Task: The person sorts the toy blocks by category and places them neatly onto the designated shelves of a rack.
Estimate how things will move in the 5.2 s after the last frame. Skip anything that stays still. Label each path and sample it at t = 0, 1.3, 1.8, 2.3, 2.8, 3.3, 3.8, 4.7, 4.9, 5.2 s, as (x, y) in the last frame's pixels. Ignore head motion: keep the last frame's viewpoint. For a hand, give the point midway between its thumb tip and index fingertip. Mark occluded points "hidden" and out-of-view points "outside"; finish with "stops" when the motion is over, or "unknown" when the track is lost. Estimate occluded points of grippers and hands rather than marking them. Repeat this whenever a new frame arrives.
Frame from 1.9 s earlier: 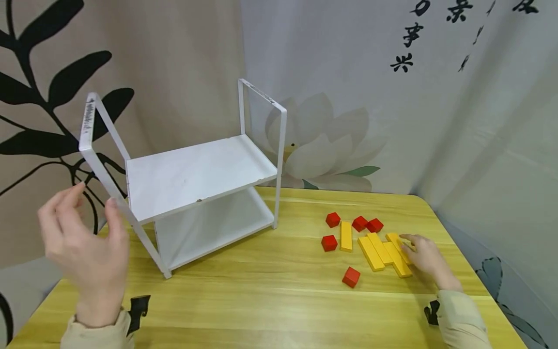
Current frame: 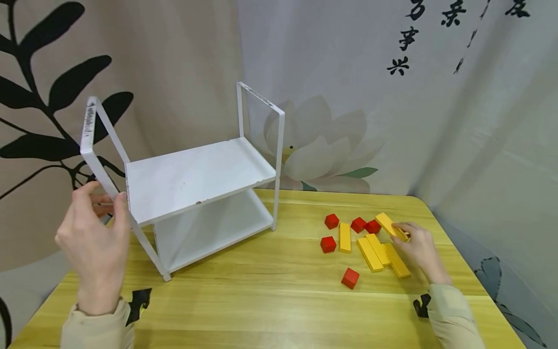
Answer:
yellow rectangular block: (391, 227) (302, 201) (260, 191) (213, 190) (177, 192) (161, 189) (159, 191) stops
right hand: (387, 231) (299, 208) (258, 199) (211, 196) (175, 199) (154, 198) (158, 201) (172, 207) (207, 207) (267, 216)

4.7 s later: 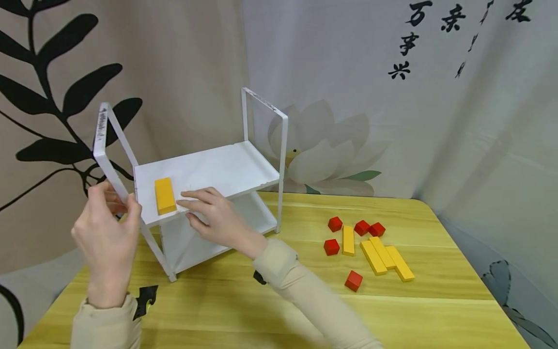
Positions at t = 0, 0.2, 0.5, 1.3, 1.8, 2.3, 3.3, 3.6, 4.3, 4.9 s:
yellow rectangular block: (348, 240) (348, 240) (348, 240) (348, 239) (348, 236) (347, 235) (342, 221) (331, 215) (297, 209) (266, 193)
right hand: (179, 208) (212, 208) (270, 217) (339, 236) (341, 239) (342, 239) (338, 224) (326, 221) (295, 217) (264, 201)

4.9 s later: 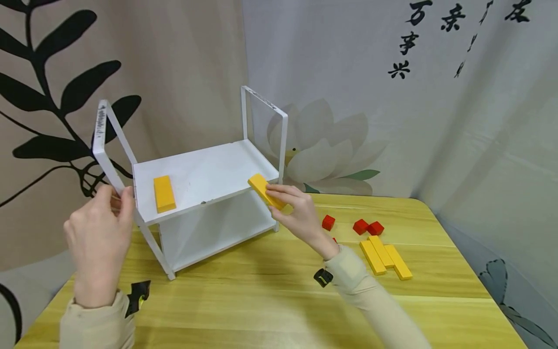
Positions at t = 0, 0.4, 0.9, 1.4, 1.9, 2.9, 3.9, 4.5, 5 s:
yellow rectangular block: (266, 192) (238, 185) (211, 182) (195, 182) (191, 183) (187, 186) stops
right hand: (263, 200) (235, 193) (207, 189) (191, 188) (181, 189) (187, 193) (318, 223) (361, 244) (361, 252)

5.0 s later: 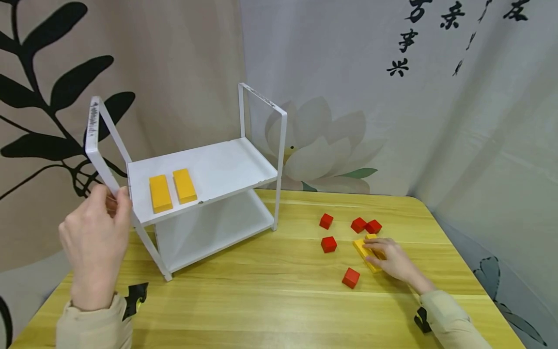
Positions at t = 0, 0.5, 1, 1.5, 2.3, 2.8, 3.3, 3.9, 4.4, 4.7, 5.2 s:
yellow rectangular block: (367, 255) (363, 254) (360, 254) (362, 244) (335, 219) (306, 201) (276, 189) (235, 184) (214, 180) (209, 180) (207, 183)
right hand: (360, 251) (355, 258) (356, 254) (356, 245) (329, 223) (302, 205) (270, 193) (229, 187) (209, 184) stops

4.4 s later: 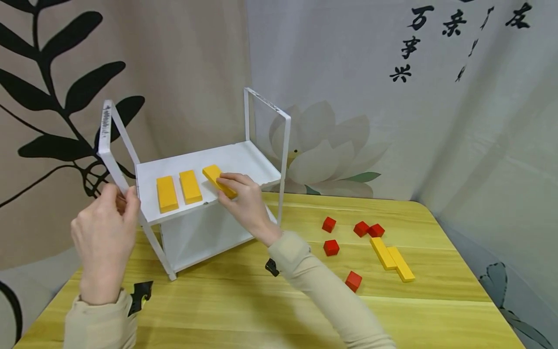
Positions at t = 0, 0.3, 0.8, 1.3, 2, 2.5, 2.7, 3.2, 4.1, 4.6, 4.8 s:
right hand: (214, 185) (209, 184) (211, 188) (211, 187) (209, 189) (220, 193) (236, 199) (297, 220) (371, 249) (367, 252) (367, 253)

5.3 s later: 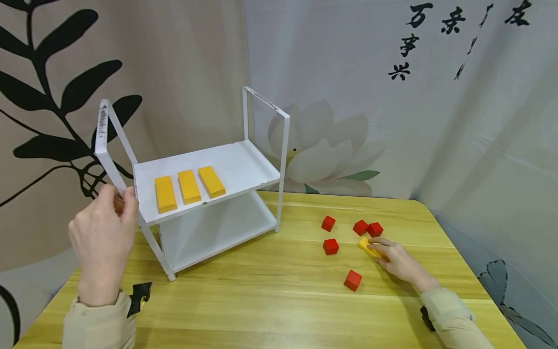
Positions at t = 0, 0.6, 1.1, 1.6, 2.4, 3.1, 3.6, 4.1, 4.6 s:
yellow rectangular block: (371, 249) (366, 238) (351, 228) (325, 218) (285, 196) (256, 183) (239, 177) (232, 179) (233, 178)
right hand: (366, 251) (361, 241) (344, 231) (318, 222) (281, 200) (251, 186) (233, 180) (228, 179) (234, 181)

